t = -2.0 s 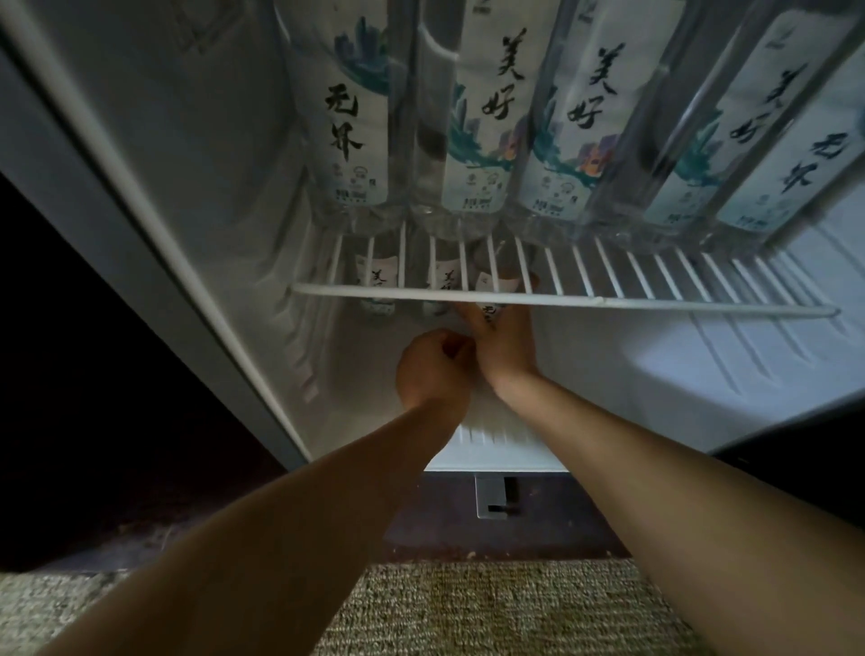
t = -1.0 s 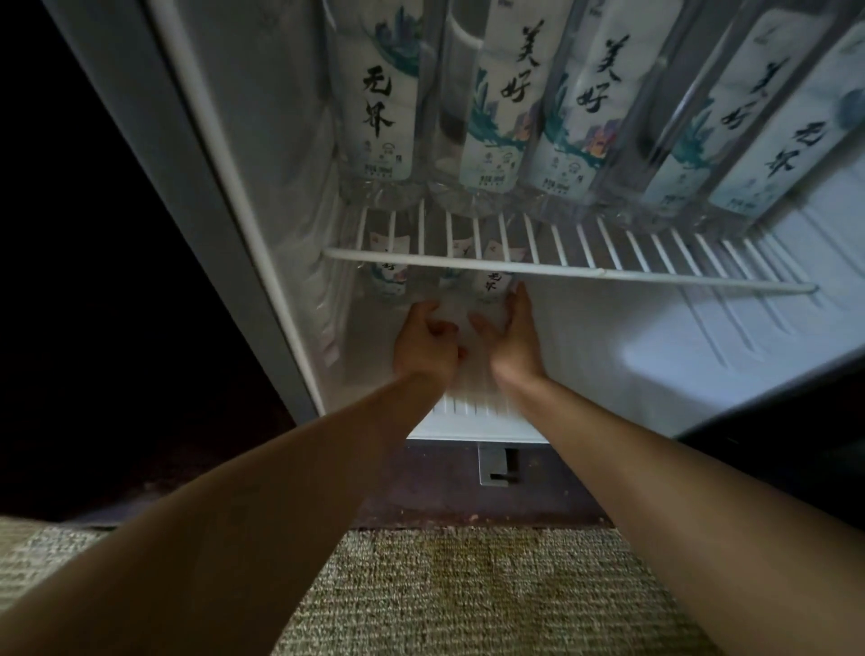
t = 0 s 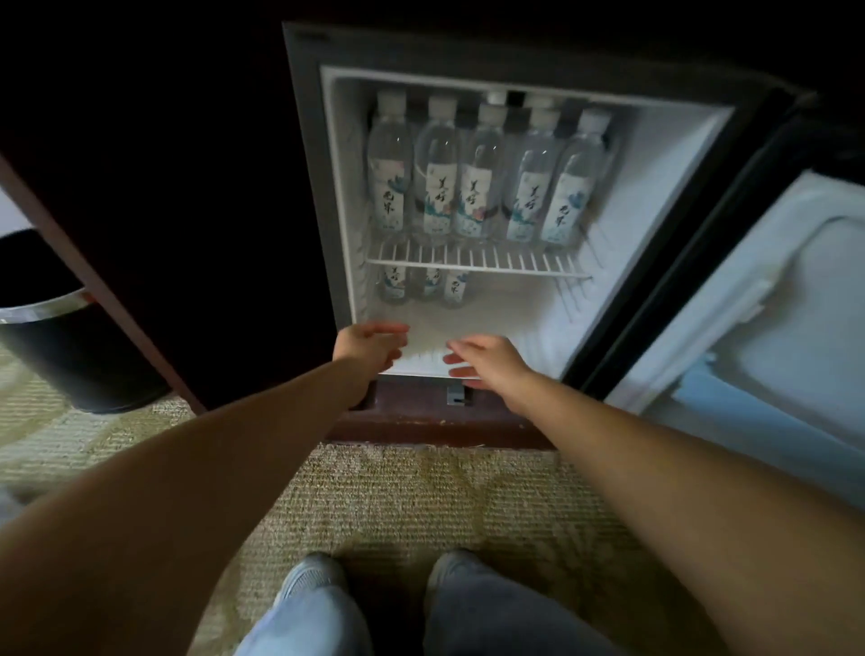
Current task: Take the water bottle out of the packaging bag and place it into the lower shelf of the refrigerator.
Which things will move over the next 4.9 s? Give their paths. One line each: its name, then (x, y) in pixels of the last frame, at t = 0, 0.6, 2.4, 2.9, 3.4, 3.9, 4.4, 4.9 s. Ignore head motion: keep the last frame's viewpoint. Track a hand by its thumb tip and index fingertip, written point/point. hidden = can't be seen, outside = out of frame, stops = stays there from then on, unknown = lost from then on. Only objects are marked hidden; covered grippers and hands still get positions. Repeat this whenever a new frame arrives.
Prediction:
left hand: (406, 340)/(407, 332) (335, 363)/(340, 362) outside outside outside (8, 604)/outside outside/(10, 604) outside
right hand: (451, 346)/(447, 348) (391, 339)/(379, 344) outside outside outside/(3, 544) outside outside outside

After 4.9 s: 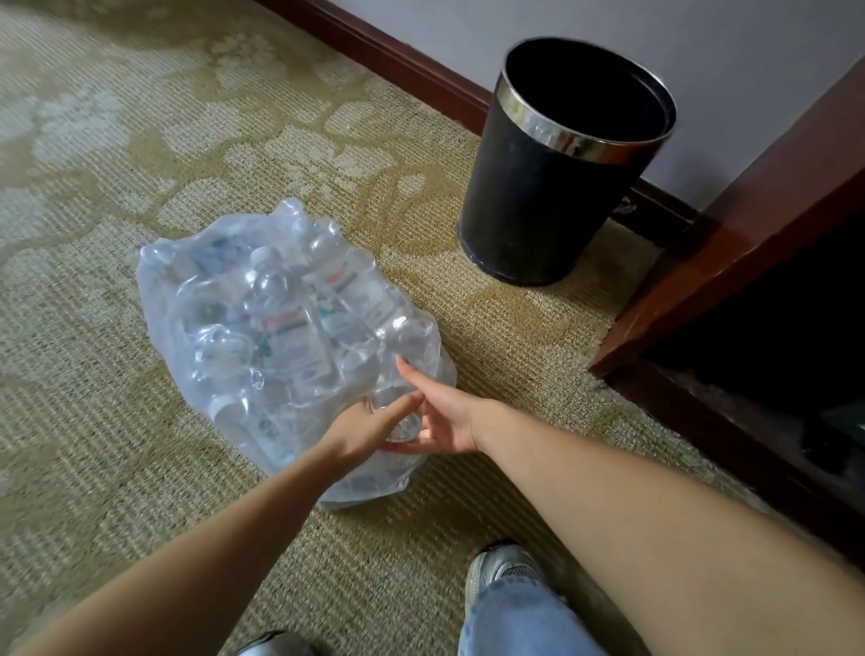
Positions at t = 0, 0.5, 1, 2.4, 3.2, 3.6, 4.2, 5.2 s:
clear water bottle with white label: (396, 417) (393, 414) (415, 410) (656, 441) hidden hidden hidden outside
clear plastic bottle packaging bag: (297, 346) (297, 343) (307, 339) (317, 310) stops
left hand: (420, 391)/(429, 401) (358, 380)/(384, 394) (394, 365)/(389, 389) (708, 331)/(558, 299) unknown
right hand: (388, 357)/(373, 404) (371, 381)/(378, 399) (399, 388)/(391, 408) (565, 516)/(551, 452) unknown

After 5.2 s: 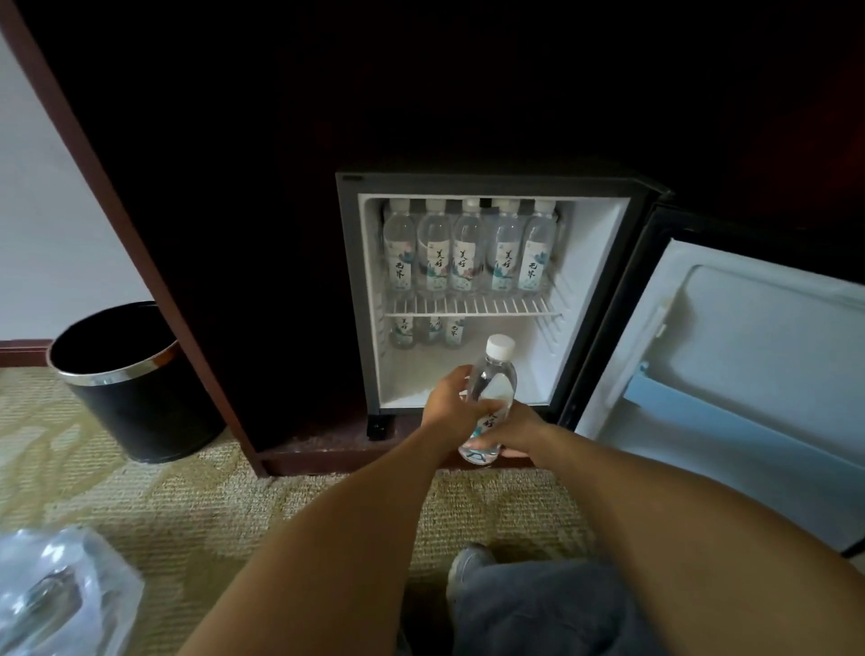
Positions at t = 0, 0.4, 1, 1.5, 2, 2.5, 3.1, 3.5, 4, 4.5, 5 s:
clear water bottle with white label: (488, 403) (487, 387) (475, 351) (474, 332) (474, 328) (481, 326) stops
left hand: (501, 404)/(483, 373) (503, 401)/(487, 373) (478, 368)/(472, 356) (457, 367)/(454, 347) (463, 352)/(455, 328) (474, 354)/(449, 325) (472, 359)/(447, 327) (467, 365)/(448, 331) (441, 380)/(445, 376) (450, 374)/(453, 367) (413, 338)/(414, 337)
right hand: (465, 450)/(478, 419) (476, 414)/(485, 404) (470, 368)/(473, 365) (459, 354)/(475, 345) (461, 350)/(470, 339) (468, 345)/(495, 326) (472, 331)/(488, 325) (475, 350)/(493, 337) (475, 377)/(487, 365) (479, 372)/(484, 371) (436, 330)/(436, 335)

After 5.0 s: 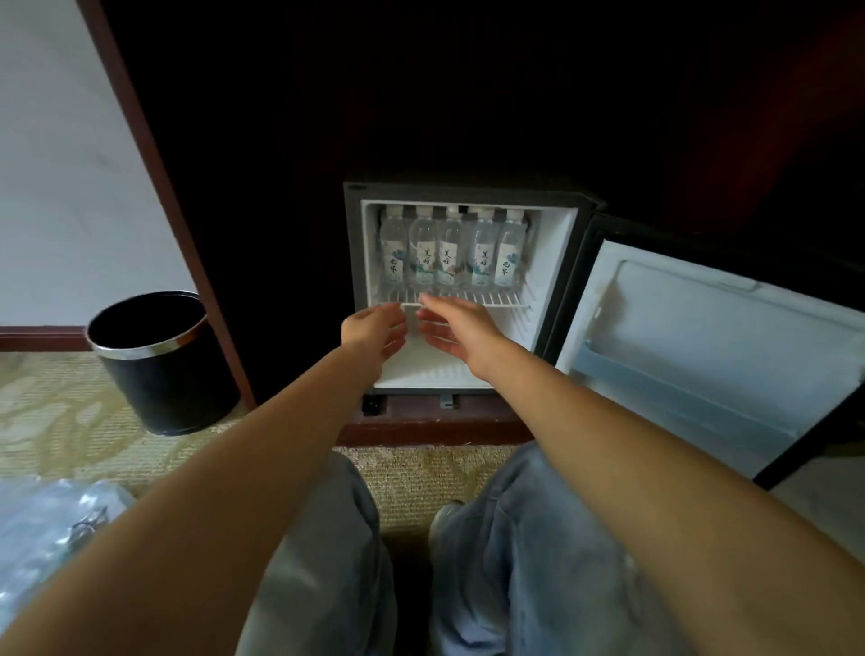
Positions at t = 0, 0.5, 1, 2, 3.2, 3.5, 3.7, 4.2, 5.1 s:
clear plastic bottle packaging bag: (47, 530) (47, 530) (47, 530) (47, 530) outside outside outside outside outside
left hand: (402, 310)/(403, 310) (353, 318)/(356, 315) (199, 378)/(212, 376) outside (52, 567)/(64, 538) (46, 567)/(37, 534) (53, 555)/(36, 516) (64, 559)/(31, 501) (46, 545)/(31, 491)
right hand: (419, 300)/(419, 305) (378, 310)/(376, 314) (291, 325)/(292, 334) outside (89, 557)/(93, 551) (74, 542)/(75, 518) (55, 537)/(60, 526) (79, 523)/(89, 479) (62, 547)/(89, 504)

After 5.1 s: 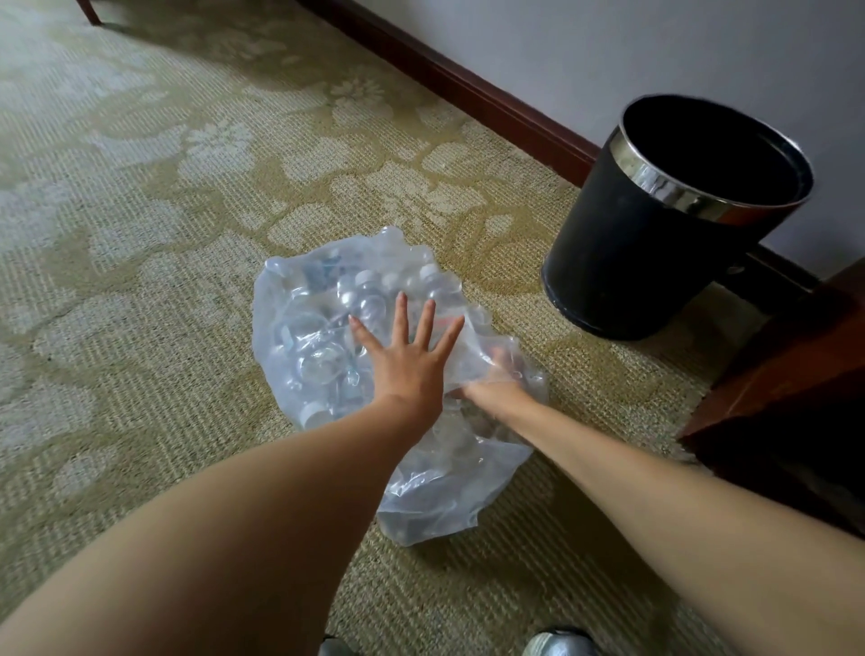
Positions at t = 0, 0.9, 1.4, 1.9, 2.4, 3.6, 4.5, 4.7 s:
clear water bottle with white label: hidden (477, 412) (480, 407) (460, 366) (432, 295) (574, 366) hidden hidden
left hand: (438, 377)/(462, 307) (451, 399)/(499, 338) (484, 425)/(498, 362) (486, 311)/(479, 338) (425, 230)/(441, 265) (609, 351)/(594, 416) unknown
right hand: (445, 387)/(478, 350) (448, 418)/(458, 441) (531, 373)/(483, 419) (480, 369)/(481, 354) (412, 357)/(449, 304) (674, 278)/(617, 299) unknown

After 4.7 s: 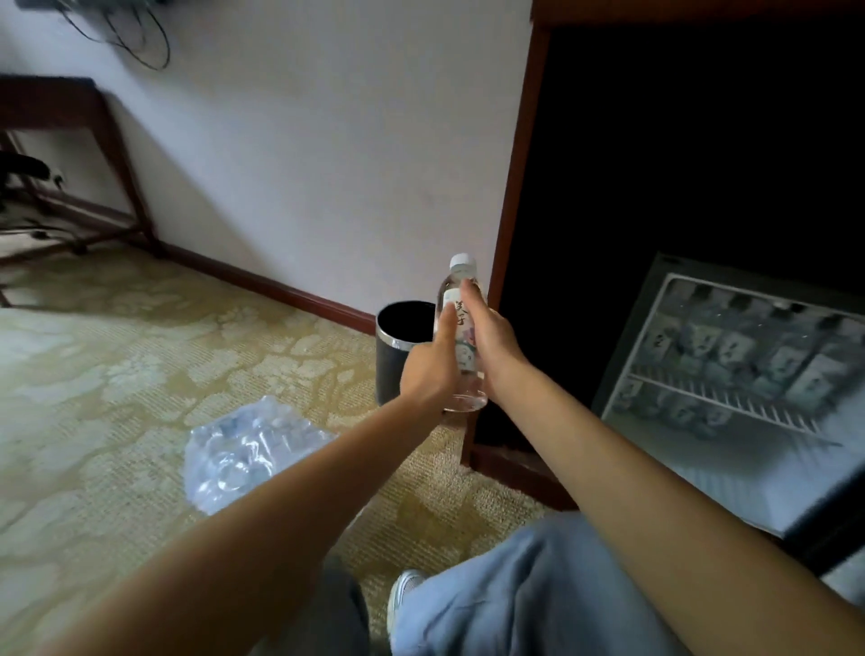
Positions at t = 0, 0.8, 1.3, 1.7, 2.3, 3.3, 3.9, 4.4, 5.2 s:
clear water bottle with white label: (462, 335) (690, 421) (799, 510) (777, 473) (723, 516) (720, 453) (756, 467) (767, 458) (755, 436)
left hand: (451, 305)/(477, 349) (680, 389)/(706, 427) (799, 481)/(822, 533) (815, 482)/(778, 495) (729, 548)/(728, 530) (718, 473)/(714, 443) (740, 486)/(747, 456) (715, 464)/(737, 451) (737, 460)/(746, 459)
right hand: (458, 281)/(450, 313) (692, 384)/(682, 392) (789, 453)/(779, 477) (760, 417)/(753, 436) (733, 502)/(719, 492) (702, 451)/(728, 435) (726, 476)/(746, 464) (744, 467)/(772, 464) (751, 448)/(734, 442)

